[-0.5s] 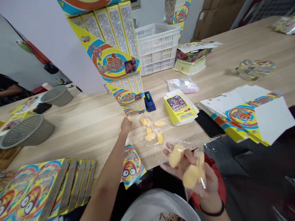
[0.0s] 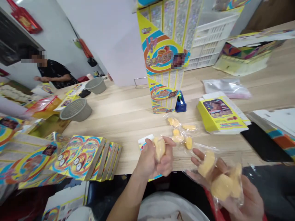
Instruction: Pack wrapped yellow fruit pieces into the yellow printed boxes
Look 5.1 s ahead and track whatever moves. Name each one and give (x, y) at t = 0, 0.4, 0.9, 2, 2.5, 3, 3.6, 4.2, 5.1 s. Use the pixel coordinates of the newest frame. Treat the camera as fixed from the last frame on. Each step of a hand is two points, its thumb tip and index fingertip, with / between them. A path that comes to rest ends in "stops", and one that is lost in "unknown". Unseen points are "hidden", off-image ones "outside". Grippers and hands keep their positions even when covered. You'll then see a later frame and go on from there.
bunch of wrapped yellow fruit pieces: (222, 178) (216, 179) outside (285, 190) (198, 171) (153, 136) (157, 146) (154, 149) hidden
yellow printed cartoon box: (147, 150) (147, 150) (147, 150) (147, 150) (147, 150) (160, 174) (162, 177) stops
wrapped yellow fruit piece: (159, 148) (154, 157) (238, 191) hidden hidden hidden hidden hidden hidden
wrapped yellow fruit piece: (178, 139) (178, 139) (178, 139) (189, 152) (185, 171) hidden hidden hidden hidden
left hand: (148, 138)/(174, 147) (144, 143)/(167, 159) (249, 209)/(236, 180) (182, 138)/(202, 156) (173, 152)/(173, 140) (154, 157)/(155, 156) (154, 153)/(154, 145) (151, 149)/(151, 143) (152, 152)/(153, 148)
right hand: (240, 169)/(220, 169) (235, 169)/(218, 167) outside outside/(263, 165) (204, 165)/(195, 160) (151, 138)/(155, 136) (155, 152)/(156, 152) (153, 155)/(154, 154) (153, 152)/(157, 156)

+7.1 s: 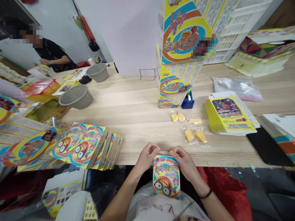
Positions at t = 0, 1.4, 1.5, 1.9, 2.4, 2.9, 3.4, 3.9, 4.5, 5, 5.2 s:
yellow printed cartoon box: (166, 176) (163, 168) (164, 166) (157, 163) (143, 158) (135, 148) stops
wrapped yellow fruit piece: (174, 117) (174, 117) (174, 117) (174, 117) (174, 117) (178, 117) (182, 118) (181, 125) (178, 144) (191, 154) (173, 141)
wrapped yellow fruit piece: (181, 117) (181, 117) (181, 117) (181, 117) (180, 115) (189, 120) (205, 129) (233, 152) (241, 156) (242, 159) (237, 158)
left hand: (159, 149)/(158, 151) (159, 150)/(154, 150) (159, 147)/(155, 148) (159, 144)/(158, 143) (146, 140)/(144, 133) (179, 115)/(177, 117) (177, 117)/(178, 117) (175, 124)/(175, 120) (165, 120)/(201, 134) (183, 134)/(207, 157) (171, 129)/(182, 146)
right hand: (170, 153)/(174, 156) (188, 101)/(189, 105) (190, 101)/(190, 106) (175, 140)/(164, 126) (175, 121)/(173, 121) (194, 114)/(196, 119) (207, 130)/(209, 115) (238, 157)/(234, 120) (238, 147)/(230, 139) (231, 150)/(218, 151) (232, 151)/(216, 150)

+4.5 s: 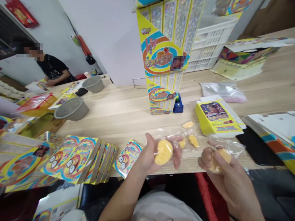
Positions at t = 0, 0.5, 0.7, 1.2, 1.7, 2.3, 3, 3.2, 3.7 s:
yellow printed cartoon box: (129, 158) (129, 158) (129, 158) (129, 158) (129, 158) (129, 158) (129, 158) (129, 158) (139, 168)
wrapped yellow fruit piece: (163, 152) (169, 161) (156, 149) (156, 121) stops
wrapped yellow fruit piece: (220, 160) (219, 162) (216, 162) (153, 130) stops
wrapped yellow fruit piece: (182, 142) (182, 142) (182, 142) (182, 142) (181, 139) (167, 140) (160, 138) (162, 132) (160, 133)
wrapped yellow fruit piece: (194, 141) (194, 141) (194, 141) (194, 141) (208, 146) (211, 154) (181, 144) (167, 128) (167, 128)
left hand: (147, 131)/(183, 141) (154, 144)/(180, 164) (151, 139)/(164, 154) (157, 134)/(153, 127) (187, 141)/(176, 132) (169, 134)/(176, 139) (157, 128)/(167, 136) (160, 131)/(153, 125) (141, 154)/(134, 147)
right hand: (215, 151)/(210, 144) (209, 155)/(199, 156) (213, 156)/(201, 155) (194, 136)/(195, 133) (201, 145)/(207, 142) (205, 148)/(198, 152) (181, 140)/(177, 134) (185, 127)/(180, 122) (177, 127)/(181, 122)

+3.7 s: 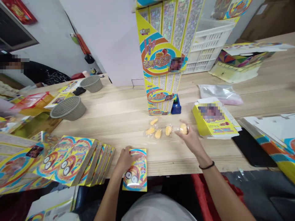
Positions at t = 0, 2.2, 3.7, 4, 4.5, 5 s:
yellow printed cartoon box: (216, 118) (210, 123) (162, 182) (161, 189) (162, 195) (163, 193)
wrapped yellow fruit piece: (184, 128) (167, 131) stops
left hand: (138, 155)/(132, 148) (125, 153)/(131, 144) (150, 157)/(150, 154) (155, 163)/(155, 156) (154, 169)/(157, 160) (153, 165)/(157, 162)
right hand: (174, 129)/(178, 124) (215, 131)/(218, 133) (172, 151)/(170, 141) (166, 157)/(170, 158) (174, 168)/(162, 165) (173, 187)/(157, 167)

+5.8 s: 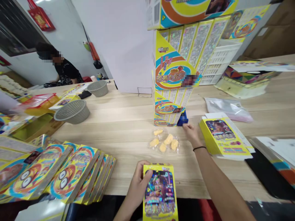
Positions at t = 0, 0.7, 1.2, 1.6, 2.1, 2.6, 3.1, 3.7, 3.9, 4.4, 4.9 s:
yellow printed cartoon box: (159, 193) (157, 215) (159, 181) (159, 179) (159, 179) (161, 191) stops
wrapped yellow fruit piece: (158, 132) (158, 132) (158, 132) (158, 132) (158, 132) (158, 132) (154, 130) (150, 151) (143, 156) (135, 164) (136, 145)
wrapped yellow fruit piece: (154, 142) (154, 142) (154, 142) (156, 138) (149, 141) (159, 162) hidden hidden hidden hidden hidden
wrapped yellow fruit piece: (174, 144) (174, 144) (182, 139) (190, 135) (173, 141) (161, 146) (155, 160) hidden hidden hidden hidden
wrapped yellow fruit piece: (163, 147) (163, 147) (163, 147) (163, 147) (163, 147) (163, 147) (162, 145) (167, 146) (168, 146) (169, 144) (161, 147)
left hand: (152, 168)/(150, 166) (167, 196)/(164, 183) outside/(164, 209) (159, 142)/(157, 137) (157, 142)/(155, 138) (157, 163)/(157, 164) (154, 133)/(155, 131) (149, 153)/(150, 150) (142, 156)/(148, 149) (121, 159)/(143, 159) (139, 146)/(137, 146)
right hand: (185, 120)/(183, 121) (170, 197)/(162, 180) (169, 146)/(162, 137) (182, 132)/(183, 132) (164, 139)/(167, 140) (161, 146)/(158, 143) (162, 145)/(160, 143) (163, 147)/(165, 147) (162, 147)/(166, 150) (163, 145)/(163, 143) (154, 150)/(154, 148)

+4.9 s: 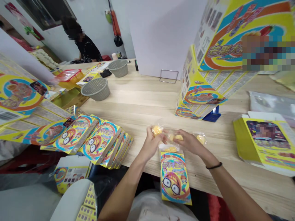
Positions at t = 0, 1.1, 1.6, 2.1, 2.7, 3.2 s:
yellow printed cartoon box: (175, 176) (175, 176) (175, 176) (175, 176) (181, 198) (177, 188)
wrapped yellow fruit piece: (157, 130) (188, 163) (167, 162) (187, 155) hidden hidden
left hand: (165, 132)/(161, 131) (178, 161)/(189, 144) (168, 161)/(187, 166) (171, 142)/(179, 139) (182, 170)/(179, 175) (170, 172)/(166, 160)

